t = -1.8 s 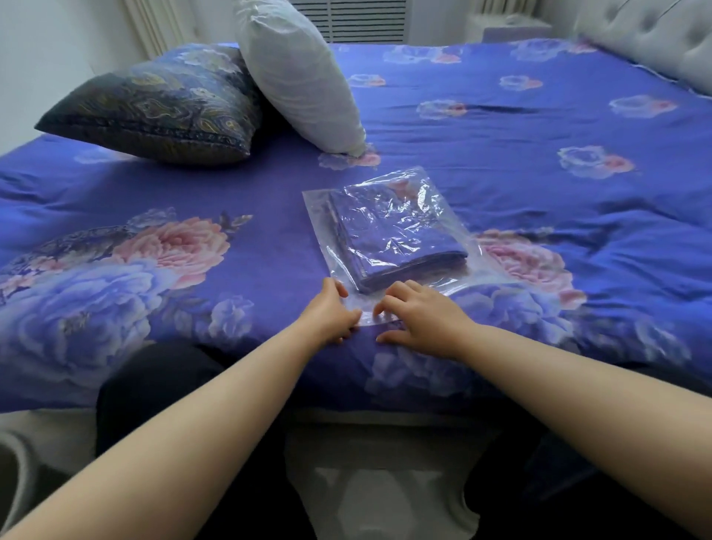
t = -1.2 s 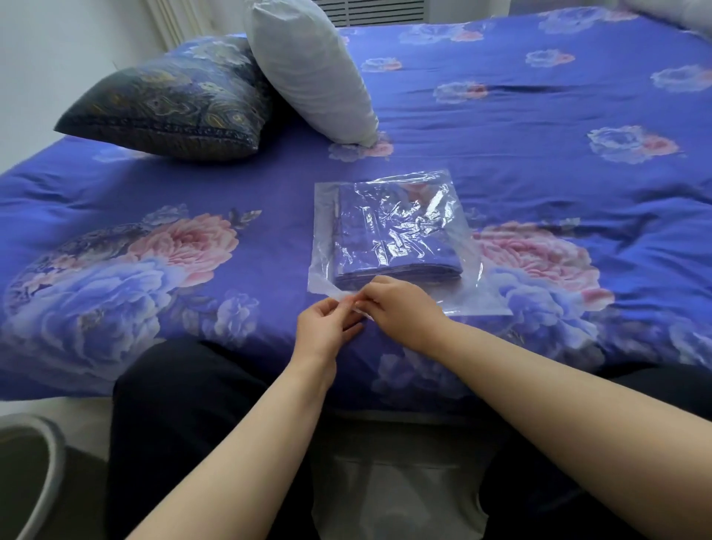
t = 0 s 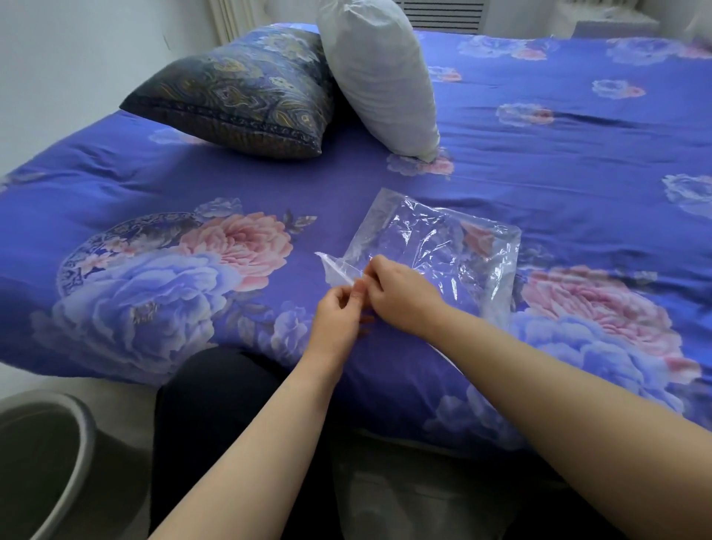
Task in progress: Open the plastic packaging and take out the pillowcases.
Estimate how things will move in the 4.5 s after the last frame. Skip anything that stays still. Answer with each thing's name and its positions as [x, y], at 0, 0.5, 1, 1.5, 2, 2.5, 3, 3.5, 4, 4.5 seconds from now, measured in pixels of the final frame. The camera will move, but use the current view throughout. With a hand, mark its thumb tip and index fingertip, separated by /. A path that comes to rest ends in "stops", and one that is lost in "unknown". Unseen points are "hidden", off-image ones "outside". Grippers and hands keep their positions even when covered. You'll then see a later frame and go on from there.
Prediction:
clear plastic packaging bag: [434, 267] [434, 268] [428, 272] [429, 269] [423, 269] [420, 274] [427, 274] [420, 277] [401, 299] [400, 290]
purple floral pillowcase: [434, 267] [438, 269] [439, 264] [436, 264] [429, 268] [428, 279] [434, 272] [433, 276] [416, 316] [420, 300]
left hand: [360, 276]/[369, 294] [348, 274]/[363, 289] [349, 276]/[350, 294] [343, 283]/[351, 297] [337, 287]/[348, 300] [335, 288]/[345, 306] [348, 272]/[357, 290] [339, 248]/[356, 256] [318, 233]/[324, 251] [319, 199]/[320, 229]
right hand: [364, 275]/[369, 279] [355, 275]/[363, 290] [342, 279]/[356, 292] [337, 282]/[362, 291] [344, 283]/[353, 296] [349, 280]/[357, 297] [349, 271]/[358, 289] [342, 249]/[332, 265] [324, 228]/[343, 244] [313, 186]/[318, 217]

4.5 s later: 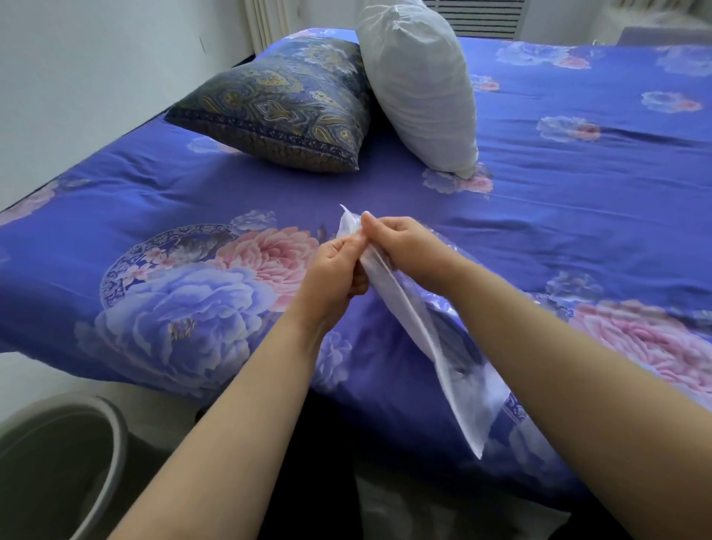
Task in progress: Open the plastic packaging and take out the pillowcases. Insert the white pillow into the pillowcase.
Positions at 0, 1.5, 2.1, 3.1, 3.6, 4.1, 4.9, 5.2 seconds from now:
clear plastic packaging bag: [445, 328] [383, 321] [378, 310] [390, 282] [375, 278] [387, 313] [262, 268] [252, 268]
purple floral pillowcase: [456, 328] [396, 316] [390, 310] [391, 286] [365, 256] [373, 286] [421, 276] [421, 272]
left hand: [364, 229]/[366, 262] [309, 302]/[320, 298] [304, 310]/[286, 351] [341, 275]/[326, 244] [388, 279]/[401, 288] [331, 240]/[309, 237] [209, 244]/[174, 231] [339, 338]/[340, 271]
right hand: [359, 216]/[363, 248] [349, 222]/[346, 246] [339, 240]/[371, 260] [459, 217]/[449, 214] [379, 175]/[381, 163] [411, 304]/[416, 322] [456, 272]/[491, 259] [470, 272]/[500, 242]

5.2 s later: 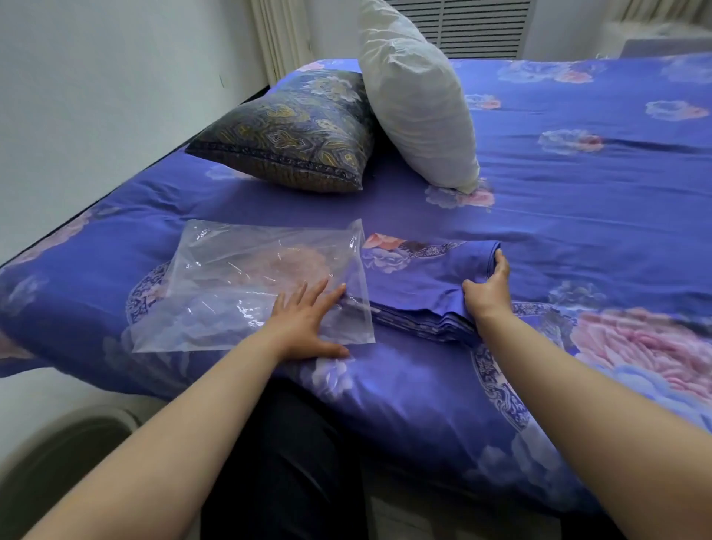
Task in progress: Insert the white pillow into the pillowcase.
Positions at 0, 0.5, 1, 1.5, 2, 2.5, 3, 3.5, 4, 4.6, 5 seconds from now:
clear plastic packaging bag: [261, 284] [168, 281] stops
purple floral pillowcase: [423, 284] [415, 292] [425, 289] [433, 283] [439, 307] [468, 350] [476, 358] [467, 356] [423, 391] [439, 347] [464, 348]
left hand: [344, 349]/[344, 285] [251, 311]/[252, 255] [387, 300]/[371, 259] [397, 272]/[383, 260] [438, 258]/[421, 267] [403, 235]/[401, 240] [396, 214]/[417, 227] [391, 287]/[396, 283] [404, 318]/[401, 300] [422, 228]/[433, 232] [390, 203]/[412, 237]
right hand: [470, 283]/[498, 253] [469, 297]/[492, 259] [421, 301]/[431, 291] [482, 231]/[479, 238] [572, 218]/[555, 204] [586, 197]/[569, 215] [587, 211]/[582, 231] [573, 259]/[581, 253] [563, 318]/[546, 323] [569, 302]/[578, 302] [588, 262]/[588, 285]

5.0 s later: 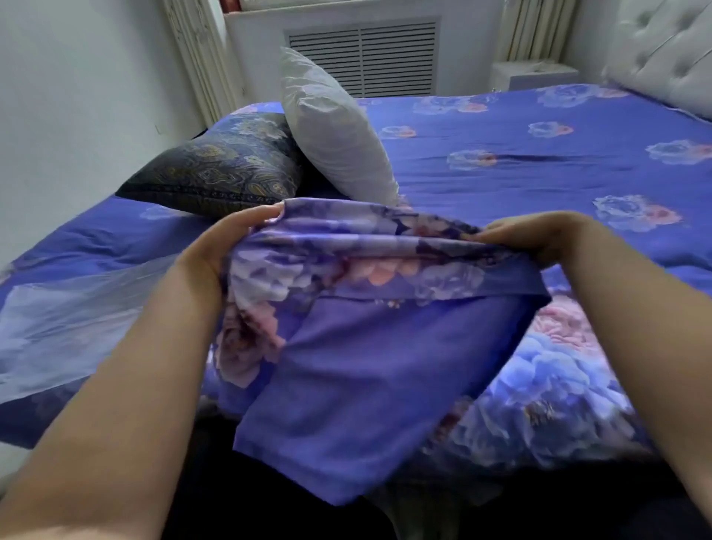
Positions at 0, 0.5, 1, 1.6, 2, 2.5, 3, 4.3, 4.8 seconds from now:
purple floral pillowcase: [373, 328] [352, 337] [351, 339] [380, 294] [371, 313] [376, 319] [365, 318] [364, 338] [364, 338]
white pillow: [337, 131] [337, 131] [337, 131] [337, 131] [337, 131] [337, 131] [337, 131] [336, 123] [328, 170]
left hand: [293, 216]/[315, 242] [323, 279]/[287, 249] [331, 327]/[314, 337] [231, 253]/[229, 263] [405, 310]/[381, 301] [395, 265]/[398, 282] [310, 243]/[314, 244] [304, 136]/[313, 143] [303, 166]/[258, 185]
right hand: [460, 247]/[461, 264] [365, 273]/[392, 264] [341, 336]/[352, 356] [453, 212]/[458, 214] [411, 327]/[393, 326] [393, 286]/[387, 279] [414, 298]/[419, 280] [360, 191]/[396, 162] [360, 244]/[393, 188]

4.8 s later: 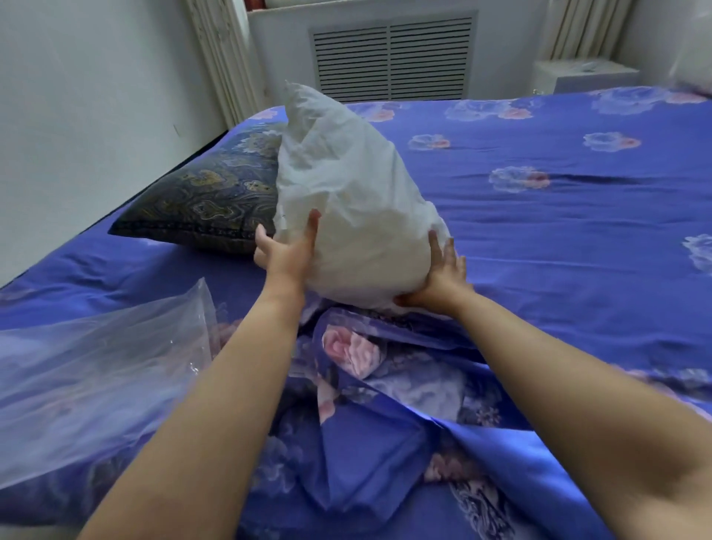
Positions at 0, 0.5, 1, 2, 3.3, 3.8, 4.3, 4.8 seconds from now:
purple floral pillowcase: [384, 412] [384, 412] [384, 412] [384, 412] [384, 412] [384, 412] [384, 412] [334, 416]
white pillow: [354, 212] [412, 189] [694, 320] outside [616, 331] [652, 365] [680, 410] [690, 433]
left hand: [321, 209]/[266, 225] [365, 225]/[377, 178] [409, 268]/[400, 229] [485, 328]/[479, 314] [454, 332]/[416, 257] [460, 381]/[437, 314] [473, 405]/[443, 331] [356, 354]/[323, 349]
right hand: [390, 301]/[435, 229] [475, 220]/[468, 219] [457, 355]/[445, 295] [515, 299]/[534, 292] [457, 346]/[456, 310] [462, 396]/[437, 296] [471, 413]/[464, 338] [486, 376]/[489, 295]

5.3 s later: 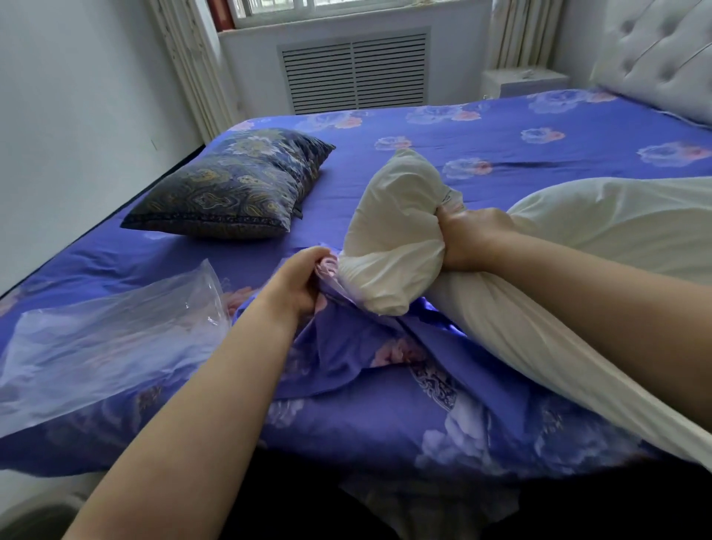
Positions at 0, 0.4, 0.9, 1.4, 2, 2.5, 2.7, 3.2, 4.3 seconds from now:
purple floral pillowcase: [339, 334] [337, 341] [314, 414] [304, 404] [326, 366] [324, 250] [343, 236] [350, 247] [344, 224]
white pillow: [545, 284] [557, 305] [550, 312] [547, 312] [563, 312] [560, 308] [546, 308] [537, 311] [470, 359]
left hand: [333, 256]/[345, 261] [317, 252]/[323, 254] [338, 240]/[327, 247] [301, 289]/[303, 298] [378, 251]/[372, 234] [394, 250]/[386, 237] [341, 246]/[346, 233] [332, 283]/[320, 271] [316, 271]/[311, 272]
right hand: [424, 251]/[437, 214] [407, 286]/[405, 255] [411, 349]/[389, 320] [381, 349]/[352, 277] [381, 323]/[346, 269] [386, 303]/[378, 265] [386, 304]/[378, 245] [409, 280]/[411, 234] [399, 230]/[431, 194]

